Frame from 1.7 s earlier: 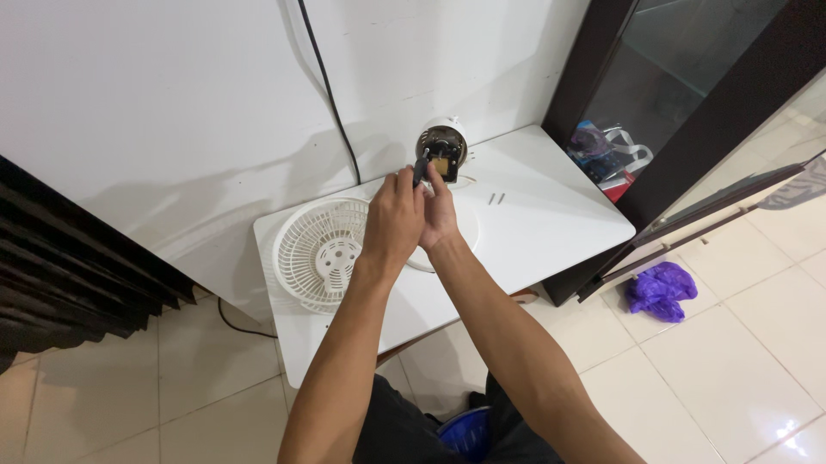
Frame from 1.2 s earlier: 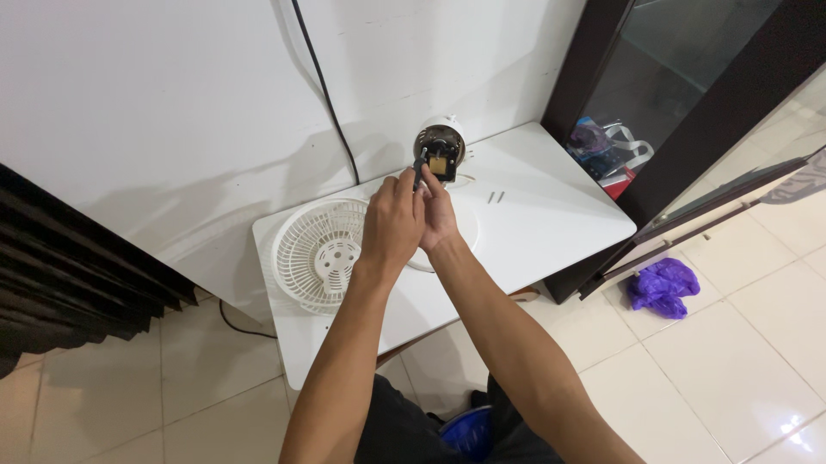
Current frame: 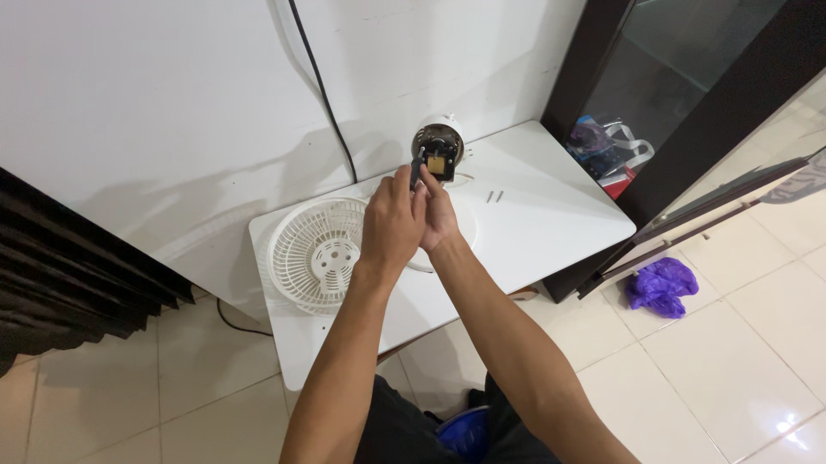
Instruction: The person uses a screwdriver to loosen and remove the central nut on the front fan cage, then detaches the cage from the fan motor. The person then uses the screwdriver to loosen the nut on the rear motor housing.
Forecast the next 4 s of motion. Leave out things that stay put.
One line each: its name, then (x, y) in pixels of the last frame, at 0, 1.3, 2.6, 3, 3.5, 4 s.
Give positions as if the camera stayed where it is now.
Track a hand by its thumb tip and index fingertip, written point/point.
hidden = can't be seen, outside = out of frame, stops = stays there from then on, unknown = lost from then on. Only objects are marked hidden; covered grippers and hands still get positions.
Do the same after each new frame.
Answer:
black-handled screwdriver: (416, 170) (415, 172) (415, 188) (434, 214) (495, 228) (499, 237)
left hand: (421, 190)/(408, 169) (420, 188)/(406, 179) (416, 213)/(404, 206) (427, 235)/(415, 227) (456, 251)/(450, 245) (462, 269)/(457, 260)
right hand: (423, 165)/(409, 174) (423, 172)/(406, 169) (428, 182)/(412, 186) (443, 207)/(432, 211) (495, 235)/(497, 232) (502, 247)/(505, 234)

